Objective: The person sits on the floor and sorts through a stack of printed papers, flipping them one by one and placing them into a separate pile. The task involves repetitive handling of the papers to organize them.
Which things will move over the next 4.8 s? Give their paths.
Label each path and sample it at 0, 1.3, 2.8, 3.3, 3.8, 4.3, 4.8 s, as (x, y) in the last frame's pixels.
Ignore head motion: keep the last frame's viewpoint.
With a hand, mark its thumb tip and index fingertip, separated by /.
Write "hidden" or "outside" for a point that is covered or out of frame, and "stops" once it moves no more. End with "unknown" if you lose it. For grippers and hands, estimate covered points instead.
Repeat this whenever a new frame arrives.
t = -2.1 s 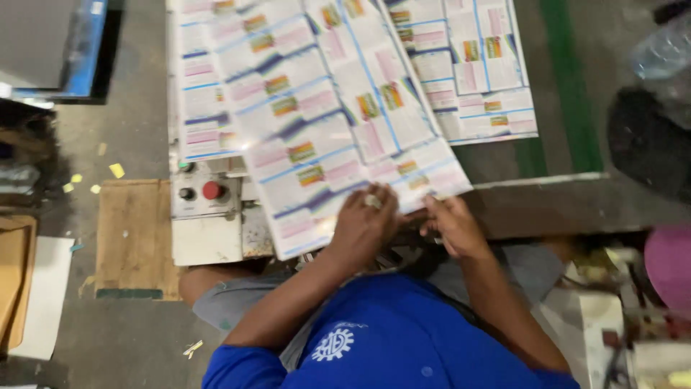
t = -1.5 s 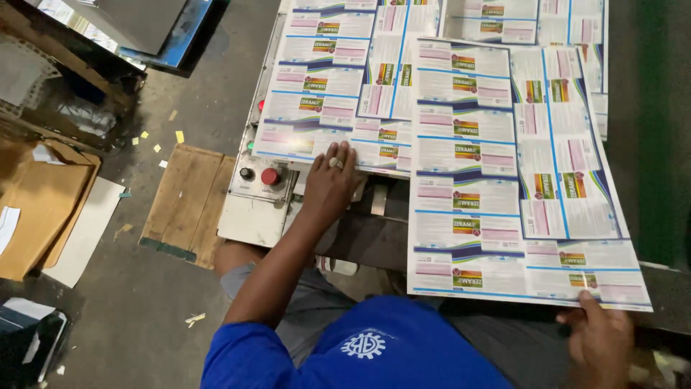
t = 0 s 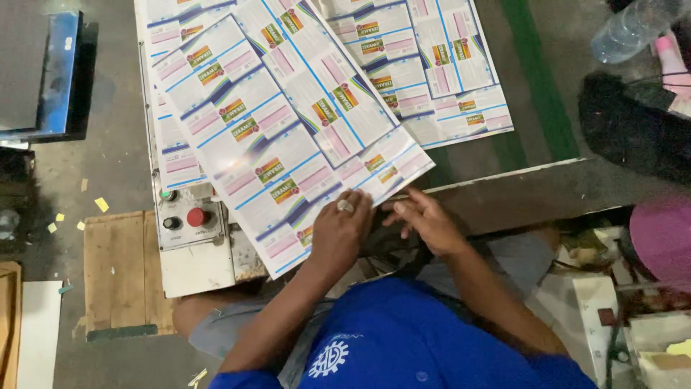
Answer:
printed label sheet: (289, 130) (434, 128) (471, 31) hidden hidden hidden hidden
printed label sheet: (178, 38) (246, 100) (421, 129) (429, 130) (407, 85) stops
printed label sheet: hidden hidden (234, 87) (251, 97) (244, 109) (274, 151) (380, 147)
left hand: (364, 205)/(361, 191) (276, 180)/(274, 169) (292, 185)/(269, 155) (278, 172)/(276, 160) (285, 193)/(283, 177) (383, 222)/(379, 200) (298, 184)/(267, 151)
right hand: (401, 206)/(394, 188) (508, 225)/(504, 217) (516, 219)/(514, 212) (515, 227)/(513, 220) (499, 190)/(498, 180) (415, 207)/(405, 201) (509, 220)/(507, 212)

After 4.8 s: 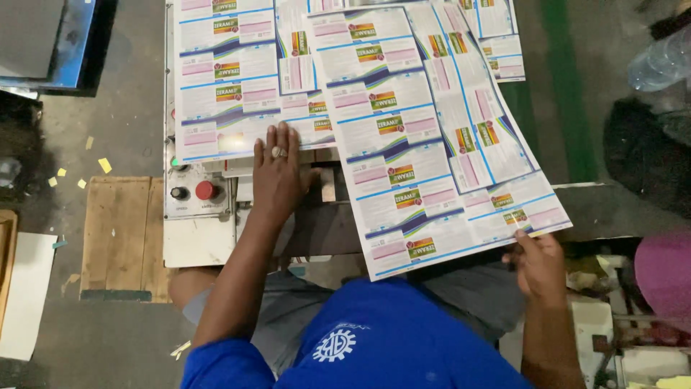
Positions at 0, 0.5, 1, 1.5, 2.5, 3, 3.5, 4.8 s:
printed label sheet: (426, 135) (470, 133) (464, 88) (444, 14) (444, 14) hidden hidden hidden
printed label sheet: (254, 59) (273, 63) (269, 74) (302, 90) (468, 146) (459, 107) (472, 70) (472, 70)
printed label sheet: hidden hidden hidden outside (265, 57) (283, 76) (328, 104) (465, 139)
printed label sheet: hidden hidden hidden hidden hidden hidden (199, 69) (278, 69)
left hand: (316, 168)/(290, 131) (288, 139)/(288, 127) (291, 164)/(290, 155) (346, 197)/(349, 180) (278, 146)/(280, 136) (298, 164)/(298, 154) (370, 203)/(369, 186) (288, 151)/(288, 139)
right hand: (520, 232)/(519, 224) (535, 251)/(534, 243) (522, 199)/(522, 191) (460, 194)/(457, 180) (532, 250)/(528, 247) (517, 208)/(515, 200) (447, 207)/(445, 191) (524, 245)/(522, 239)

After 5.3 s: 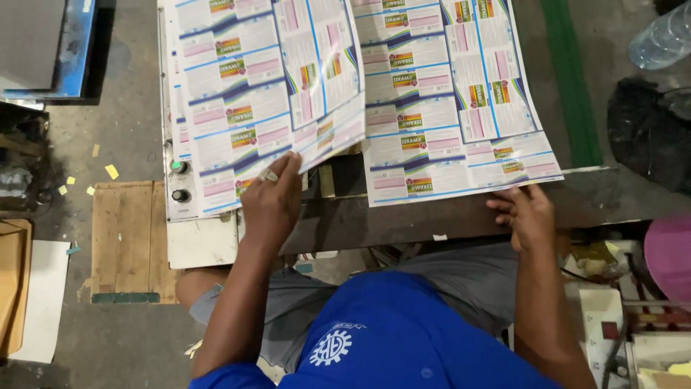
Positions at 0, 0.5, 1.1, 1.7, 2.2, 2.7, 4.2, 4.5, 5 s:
printed label sheet: (448, 86) (486, 49) (486, 49) (486, 49) hidden hidden hidden hidden hidden
printed label sheet: (272, 86) (332, 115) (449, 124) (454, 127) (441, 76) (441, 76) hidden hidden hidden
printed label sheet: hidden (190, 80) (258, 70) (263, 81) (266, 89) (333, 122) (447, 82) (431, 50) (431, 50)
printed label sheet: hidden hidden hidden hidden hidden (192, 81) (259, 78) (258, 96) (335, 119)
left hand: (296, 173)/(295, 157) (391, 212)/(388, 189) (304, 171)/(289, 144) (294, 166)/(291, 156) (305, 181)/(303, 166) (391, 214)/(387, 190) (290, 166)/(289, 154) (320, 188)/(318, 170) (375, 198)/(368, 173)
right hand: (511, 188)/(509, 180) (424, 205)/(417, 197) (535, 226)/(532, 220) (525, 229)/(521, 223) (507, 199)/(510, 183) (443, 201)/(435, 196) (515, 176)/(512, 172) (487, 191)/(488, 175) (448, 196)/(444, 190)

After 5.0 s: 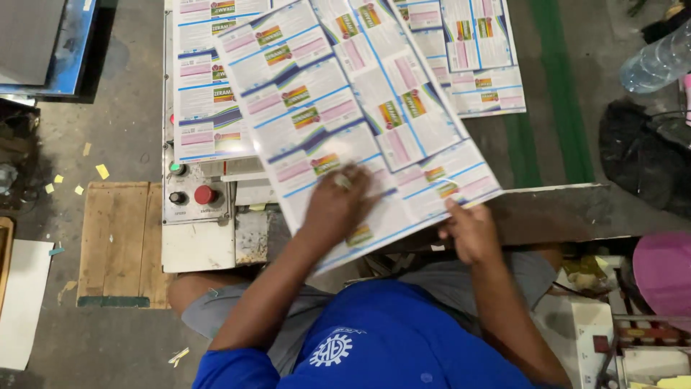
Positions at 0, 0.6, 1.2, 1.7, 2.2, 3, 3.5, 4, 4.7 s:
printed label sheet: (351, 121) (474, 135) (459, 109) (462, 52) (462, 52) (462, 52) hidden hidden hidden
printed label sheet: (205, 76) (268, 60) (275, 65) (282, 83) (346, 117) (469, 141) (454, 82) (478, 43) (478, 43)
printed label sheet: hidden hidden hidden hidden (199, 70) (265, 60) (272, 73) (311, 100) (414, 129)
left hand: (377, 203)/(371, 178) (305, 155)/(298, 130) (297, 156)/(296, 148) (321, 178)/(322, 162) (377, 203)/(373, 179) (286, 146)/(290, 134) (297, 163)/(296, 152) (364, 201)/(366, 186) (313, 168)/(305, 149)
right hand: (447, 204)/(442, 198) (538, 237)/(536, 233) (505, 204)/(500, 200) (486, 187)/(487, 174) (444, 205)/(438, 196) (538, 239)/(536, 234) (513, 170)/(511, 164) (449, 206)/(447, 191) (496, 207)/(494, 204)

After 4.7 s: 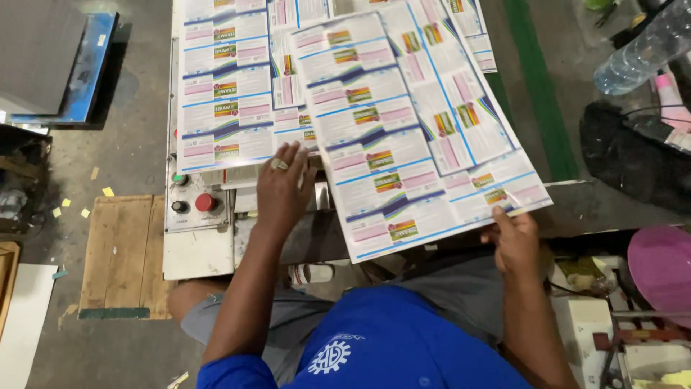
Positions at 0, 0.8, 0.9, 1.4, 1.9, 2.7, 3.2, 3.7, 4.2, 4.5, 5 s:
printed label sheet: (410, 130) (439, 114) (436, 97) (432, 40) (432, 40) (432, 40) hidden hidden hidden hidden hidden
printed label sheet: (246, 70) (255, 38) (258, 36) (296, 27) (384, 70) (465, 82) outside stops
printed label sheet: hidden hidden hidden outside outside (276, 60) (290, 74) (352, 97) (462, 128) (465, 145) (448, 109)
printed label sheet: hidden hidden hidden hidden hidden hidden hidden (247, 14) (247, 14) (241, 28) (261, 65)
left hand: (315, 171)/(307, 153) (283, 148)/(282, 142) (287, 155)/(287, 145) (339, 183)/(339, 165) (346, 164)/(340, 147) (288, 142)/(289, 129) (307, 165)/(310, 150) (392, 199)/(386, 172) (302, 167)/(285, 139) (277, 145)/(277, 142) (286, 174)/(285, 164)
right hand: (496, 208)/(494, 205) (509, 201)/(503, 198) (500, 184)/(495, 180) (462, 185)/(461, 173) (460, 193)/(454, 189) (519, 222)/(515, 216) (495, 174)/(493, 167) (425, 189)/(420, 185) (527, 214)/(525, 206) (537, 227)/(537, 219) (499, 195)/(499, 190)

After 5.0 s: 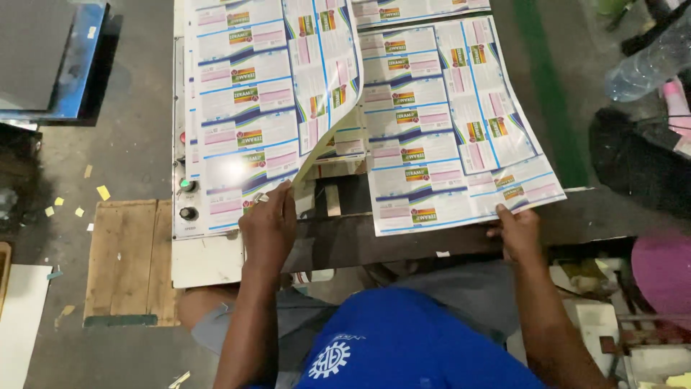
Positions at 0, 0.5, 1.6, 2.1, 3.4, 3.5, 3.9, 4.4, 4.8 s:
printed label sheet: (451, 124) outside outside outside outside outside hidden hidden hidden
printed label sheet: (275, 103) (286, 128) (475, 154) (445, 121) outside stops
printed label sheet: (343, 138) (343, 138) (257, 76) (256, 85) (433, 126) (460, 134) (464, 157) (445, 84) (434, 59)
printed label sheet: hidden hidden hidden (336, 131) (336, 131) (244, 58) (255, 70) (267, 83) (309, 128)
left hand: (288, 193)/(287, 183) (341, 212)/(341, 199) (287, 173)/(282, 150) (274, 181)/(274, 170) (302, 169)/(276, 139) (300, 173)/(273, 140) (274, 165)/(271, 159) (279, 178)/(278, 171) (370, 216)/(370, 198)
right hand: (499, 206)/(499, 200) (451, 210)/(446, 198) (536, 242)/(537, 236) (505, 212)/(502, 207) (509, 206)/(508, 196) (523, 212)/(523, 205) (527, 245)/(527, 239) (498, 168)/(497, 162) (436, 205)/(430, 191)

